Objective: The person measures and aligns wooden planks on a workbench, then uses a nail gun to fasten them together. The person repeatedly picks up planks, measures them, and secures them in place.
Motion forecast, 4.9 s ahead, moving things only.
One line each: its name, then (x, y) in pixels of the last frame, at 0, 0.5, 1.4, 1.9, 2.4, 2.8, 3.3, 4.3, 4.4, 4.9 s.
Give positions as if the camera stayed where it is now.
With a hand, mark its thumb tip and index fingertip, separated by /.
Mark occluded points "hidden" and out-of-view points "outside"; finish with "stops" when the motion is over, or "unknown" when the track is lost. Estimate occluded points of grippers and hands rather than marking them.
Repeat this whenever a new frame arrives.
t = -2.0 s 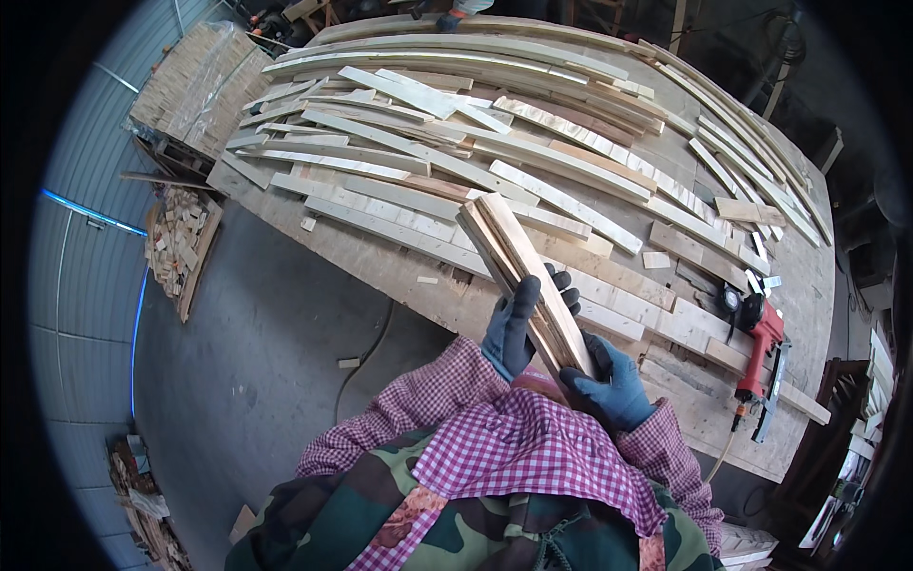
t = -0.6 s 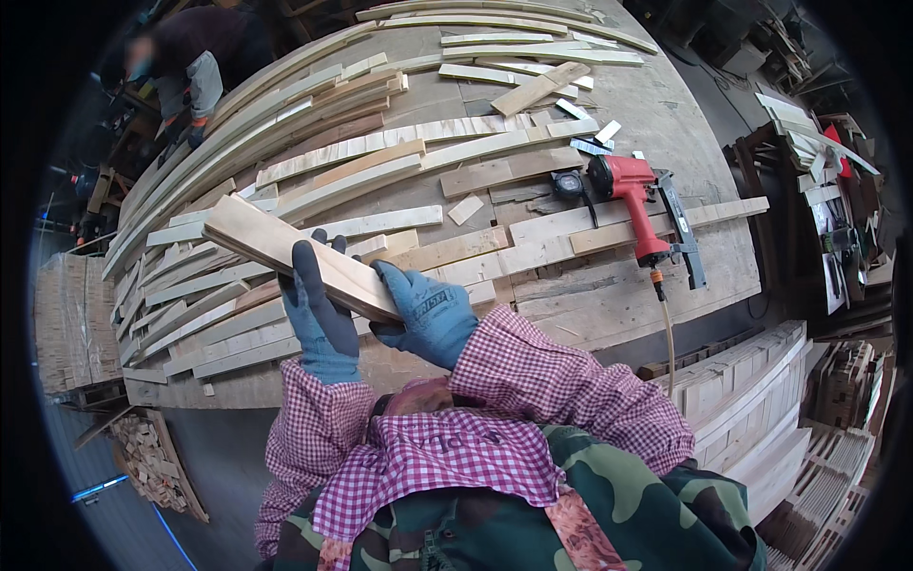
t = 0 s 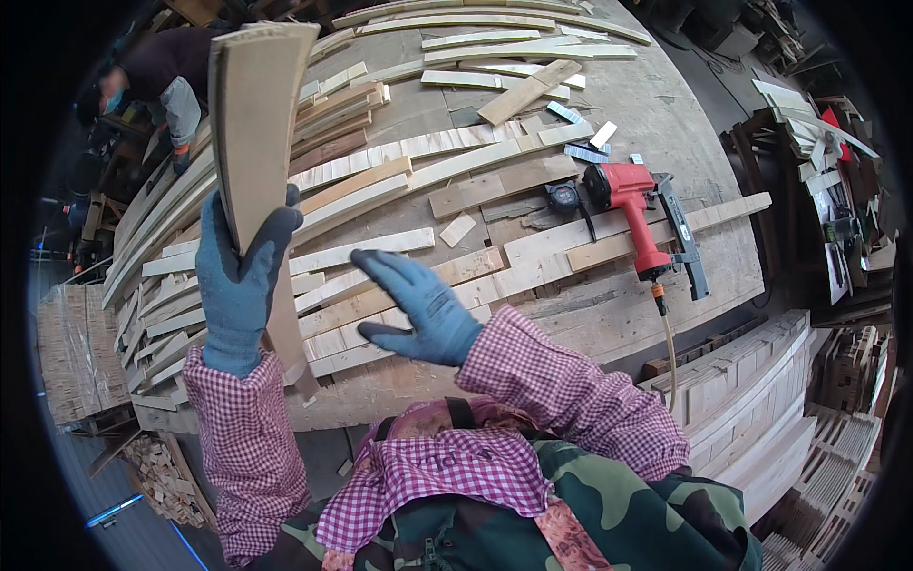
bundle of short wooden slats: (261, 193) (364, 375) (356, 384) (341, 385) (256, 329) (263, 326) (294, 340) (232, 364) (227, 371) (226, 404)
black tape measure: (564, 197) (564, 200) (383, 406) (364, 422) (435, 395) (389, 423) (404, 422) (363, 474) (364, 486) (357, 492)
left hand: (275, 224)/(252, 182) (367, 401)/(354, 363) (334, 421)/(355, 388) (313, 423)/(333, 391) (268, 364)/(251, 334) (275, 354)/(241, 321) (308, 384)/(270, 335) (259, 403)/(216, 368) (255, 406)/(209, 376) (248, 425)/(202, 406)
right hand: (368, 332)/(362, 256) (554, 224)/(563, 182) (370, 430)/(358, 381) (367, 440)/(344, 395) (418, 423)/(428, 377) (368, 455)/(365, 390) (378, 457)/(379, 399) (349, 508)/(326, 444) (348, 516)/(326, 455) (325, 520)/(310, 469)

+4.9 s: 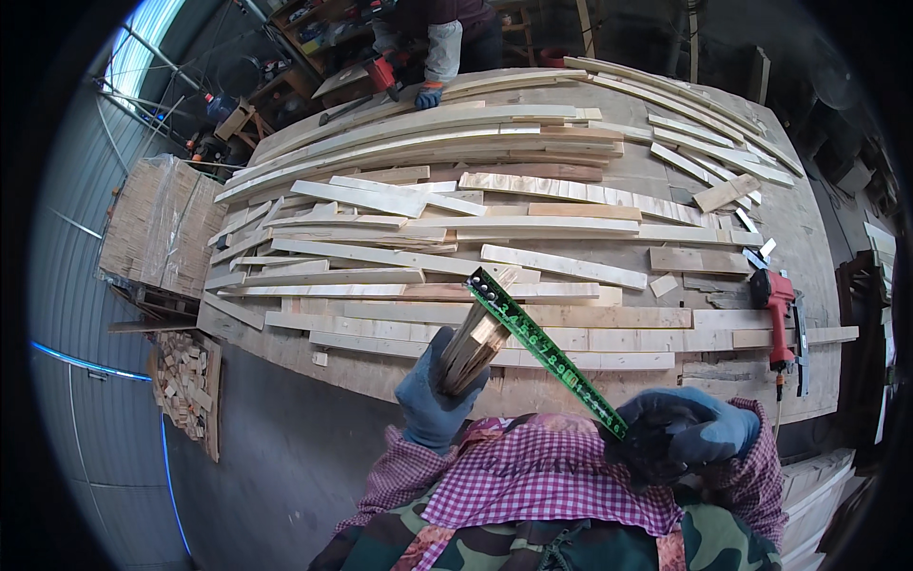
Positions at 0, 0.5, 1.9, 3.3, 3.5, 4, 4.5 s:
bundle of short wooden slats: (475, 340) (449, 335) (283, 319) (523, 300) (516, 303) (514, 312) (489, 342)
black tape measure: (651, 448) (653, 420) (635, 348) (654, 325) stops
left hand: (486, 372)/(439, 329) (472, 372)/(419, 335) (211, 312)/(233, 257) (519, 289)/(516, 255) (515, 301)/(511, 261) (495, 297)/(501, 261) (434, 291)/(463, 289)
right hand: (681, 448)/(616, 420) (644, 468)/(621, 398) (620, 357)/(646, 319) (588, 399)/(577, 376) (585, 404)/(579, 377) (586, 394)/(583, 372) (651, 349)/(673, 324)

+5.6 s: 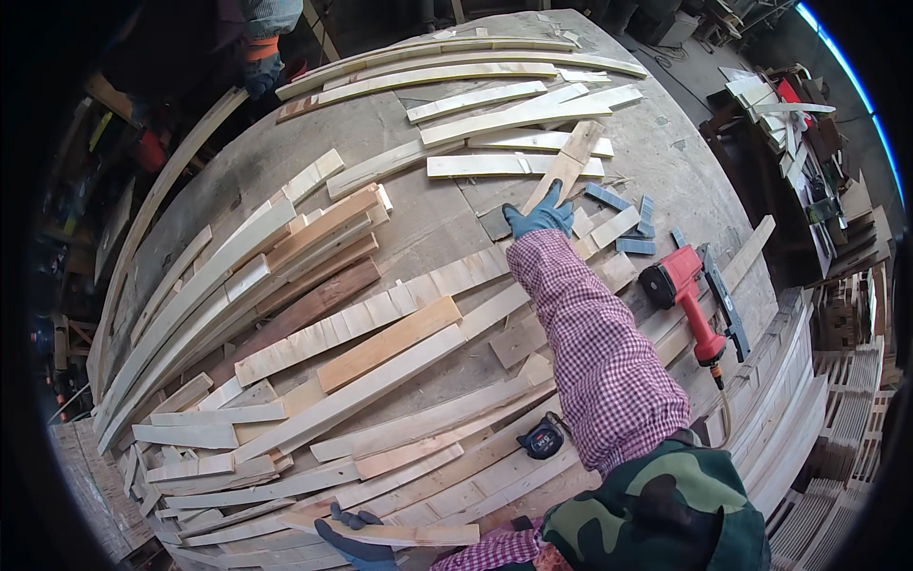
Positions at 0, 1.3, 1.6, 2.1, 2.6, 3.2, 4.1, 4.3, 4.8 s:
bundle of short wooden slats: (382, 531) outside outside outside outside outside outside outside outside
black tape measure: (542, 440) (542, 440) (542, 440) (542, 440) (538, 404) (468, 557) outside outside outside
short tan wooden plank: (564, 171) outside outside outside outside outside outside outside outside
left hand: (314, 520)/(333, 504) outside/(338, 552) outside outside outside/(335, 548) outside/(408, 548) outside outside outside/(413, 566)
right hand: (507, 213)/(561, 185) outside outside (561, 476)/(560, 441) (549, 436)/(523, 395) outside/(435, 536) outside/(470, 564) outside/(513, 560) outside

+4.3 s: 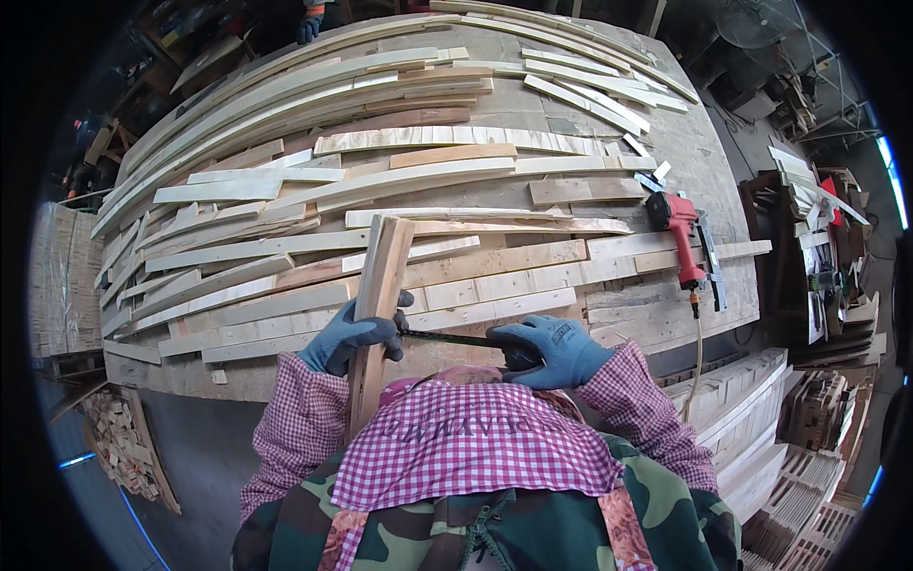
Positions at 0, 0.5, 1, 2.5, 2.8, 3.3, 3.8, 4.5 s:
bundle of short wooden slats: (375, 321) (385, 321) (385, 318) (394, 317) (371, 308) (266, 291) (333, 337) (376, 338)
black tape measure: (524, 353) (485, 326) (504, 314) (514, 313) (499, 317) (526, 289) (560, 264) (563, 270)
short tan wooden plank: (384, 323) (394, 322) (394, 319) (402, 319) (379, 309) (266, 286) (332, 332) (381, 331)
left hand: (397, 328)/(407, 299) (416, 309)/(404, 289) (413, 311)/(406, 290) (424, 308)/(413, 291) (398, 306)/(377, 279) (238, 265)/(233, 254) (297, 314)/(312, 317) (347, 314)/(355, 310)
right hand: (510, 384)/(498, 330) (495, 353)/(484, 289) (507, 338)/(498, 278) (505, 345)/(499, 284) (484, 355)/(479, 280) (508, 313)/(523, 263) (546, 286)/(539, 259) (450, 380)/(439, 334)

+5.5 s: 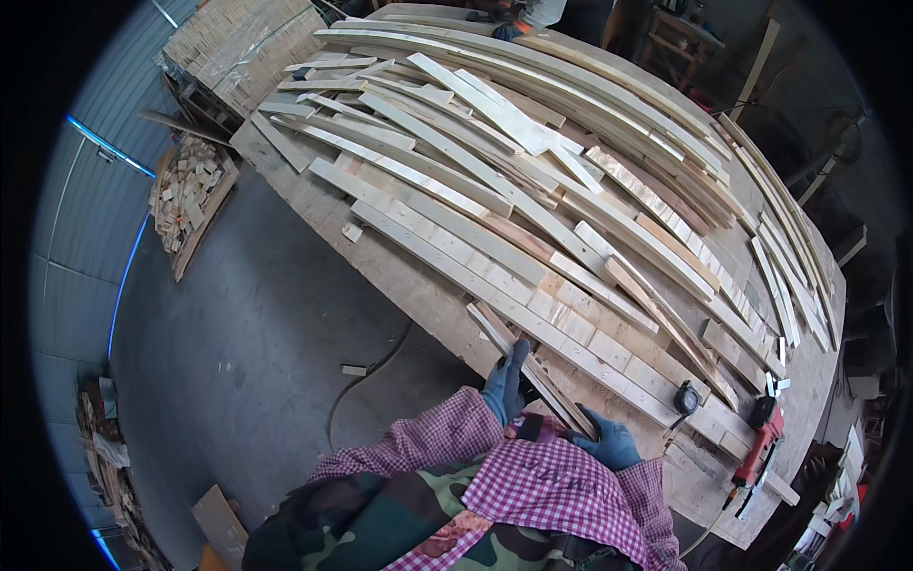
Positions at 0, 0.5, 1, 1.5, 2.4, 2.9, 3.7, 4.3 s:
bundle of short wooden slats: (529, 368) (509, 359) (461, 297) (455, 260) (457, 259) (462, 263) (454, 255) (456, 254)
short tan wooden plank: (536, 365) (547, 343) (635, 288) (632, 244) stops
pale medium-length wooden plank: (532, 126) (532, 126) (532, 126) (532, 126) (561, 159) (572, 162) (603, 166) (603, 166)
left hand: (521, 345)/(531, 348) (499, 324)/(500, 331) (448, 260)/(453, 271) (449, 234)/(449, 246) (460, 240)/(453, 248) (464, 247)/(457, 250) (450, 230)/(462, 242) (447, 233)/(461, 245)
right hand: (568, 439)/(581, 408) (571, 415)/(584, 393) (649, 359)/(678, 333) (644, 240)/(653, 215) (620, 217)/(629, 207) (610, 192)/(613, 176) (504, 231)/(513, 193) (502, 239)/(505, 221)

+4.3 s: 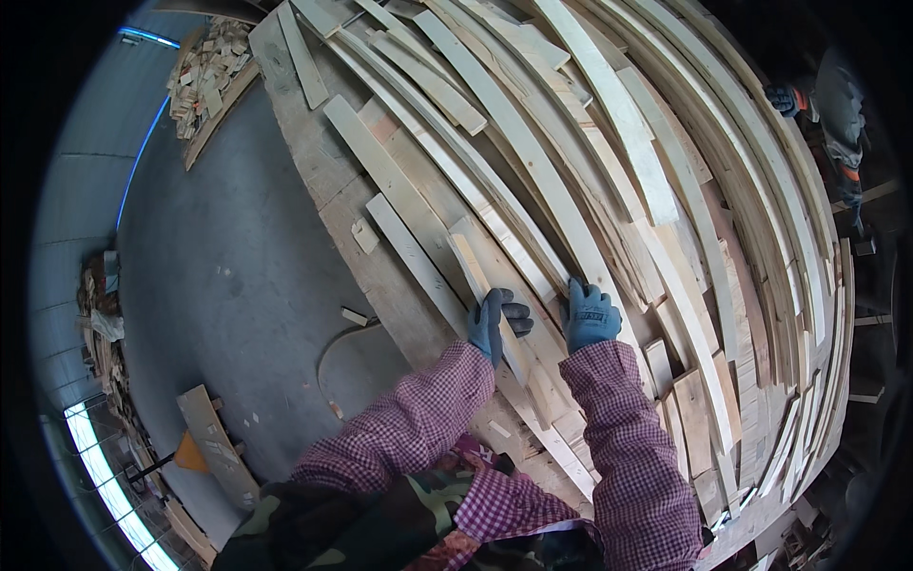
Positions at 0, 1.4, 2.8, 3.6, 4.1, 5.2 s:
bundle of short wooden slats: (499, 317) (586, 328) (586, 328) (568, 316) (399, 303) (412, 313)
long pale wooden plank: (471, 154) (538, 407) (516, 426) (460, 384) (489, 430) (489, 430)
left hand: (498, 290)/(511, 299) (515, 319)/(515, 329) (460, 389)/(458, 369) (387, 293)/(373, 260) (368, 260)/(376, 266) (377, 268)/(381, 256)
right hand: (564, 308)/(577, 283) (631, 569)/(620, 562) (573, 528)/(599, 521) (599, 353)/(614, 305) (436, 361)/(446, 317) (426, 362)/(448, 324)

